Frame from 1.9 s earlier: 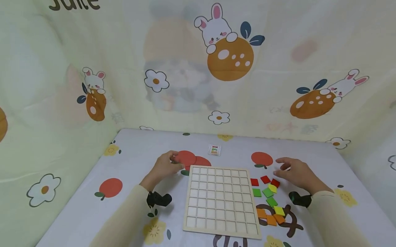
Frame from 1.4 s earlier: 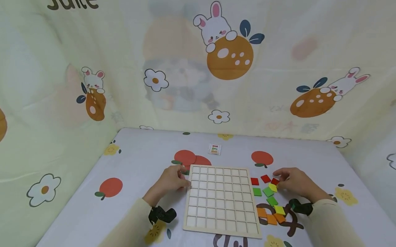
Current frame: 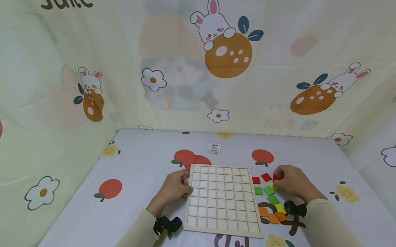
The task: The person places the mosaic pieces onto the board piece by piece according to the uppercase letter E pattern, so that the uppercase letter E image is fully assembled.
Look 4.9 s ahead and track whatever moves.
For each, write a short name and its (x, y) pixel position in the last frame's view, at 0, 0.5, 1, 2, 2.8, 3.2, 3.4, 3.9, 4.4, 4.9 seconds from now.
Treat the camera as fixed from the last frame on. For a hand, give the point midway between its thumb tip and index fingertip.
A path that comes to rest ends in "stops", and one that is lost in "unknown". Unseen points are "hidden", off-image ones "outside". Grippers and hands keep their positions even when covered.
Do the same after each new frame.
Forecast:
red square tile: (277, 178) (277, 177) (274, 176) (237, 175) (230, 177) stops
right hand: (278, 179) (278, 177) (276, 177) (241, 175) (234, 177) (233, 178) (233, 178) (232, 177) (239, 172) (264, 173)

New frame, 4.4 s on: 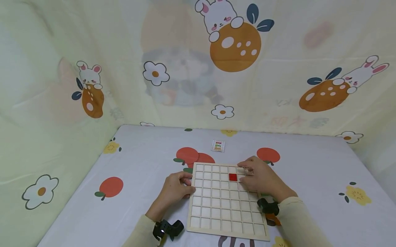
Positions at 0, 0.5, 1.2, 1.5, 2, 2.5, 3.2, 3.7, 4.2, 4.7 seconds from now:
red square tile: (272, 176) (272, 176) (272, 176) (272, 176) (270, 175) (270, 175) (249, 173) (235, 174) (229, 175) (227, 176)
right hand: (244, 170) (270, 172) (276, 175) (275, 176) (272, 174) (273, 175) (252, 174) (239, 174) (233, 175) (230, 175)

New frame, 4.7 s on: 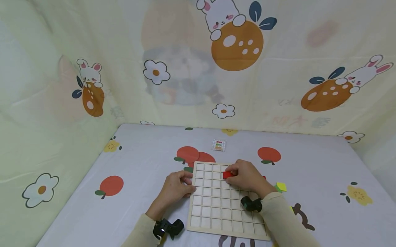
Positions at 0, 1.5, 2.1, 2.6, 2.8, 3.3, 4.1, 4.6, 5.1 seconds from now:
red square tile: (264, 178) (264, 178) (264, 178) (262, 179) (263, 179) (262, 178) (257, 176) (239, 174) (224, 174)
right hand: (231, 174) (232, 171) (261, 174) (265, 179) (266, 180) (265, 176) (261, 176) (244, 175) (230, 174)

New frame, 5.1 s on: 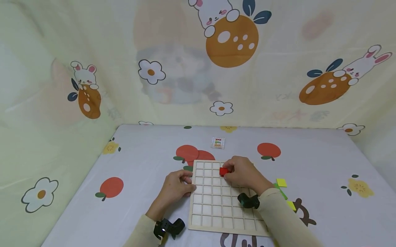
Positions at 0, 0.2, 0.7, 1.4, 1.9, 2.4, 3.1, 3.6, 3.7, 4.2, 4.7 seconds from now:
right hand: (230, 171) (227, 171) (225, 172) (223, 172) (223, 172) (222, 172) (222, 171) (221, 172) (222, 172) (223, 172) (228, 169)

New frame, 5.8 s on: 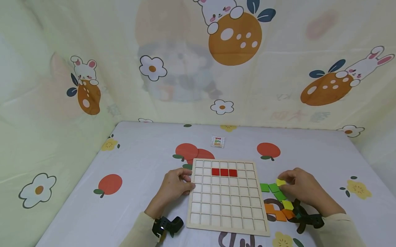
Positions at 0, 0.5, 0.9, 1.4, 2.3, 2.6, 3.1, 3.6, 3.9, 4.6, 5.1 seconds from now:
yellow square tile: (281, 182) (280, 180) (269, 174) (250, 173) (220, 178) (217, 179) stops
right hand: (283, 181) (281, 177) (272, 173) (254, 173) (226, 178) (223, 178) (221, 179) (221, 179) (221, 179) (234, 176) (265, 180)

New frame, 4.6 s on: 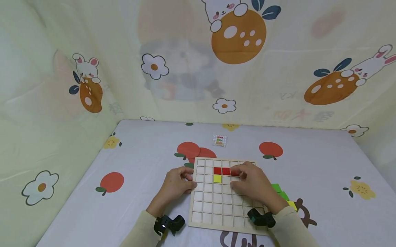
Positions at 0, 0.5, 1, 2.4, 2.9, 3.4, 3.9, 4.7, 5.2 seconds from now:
green square tile: (266, 187) (266, 187) (267, 186) (260, 185) (240, 184) (222, 186) (218, 187) stops
right hand: (236, 175) (267, 180) (270, 187) (263, 185) (244, 185) (228, 186) (223, 187) stops

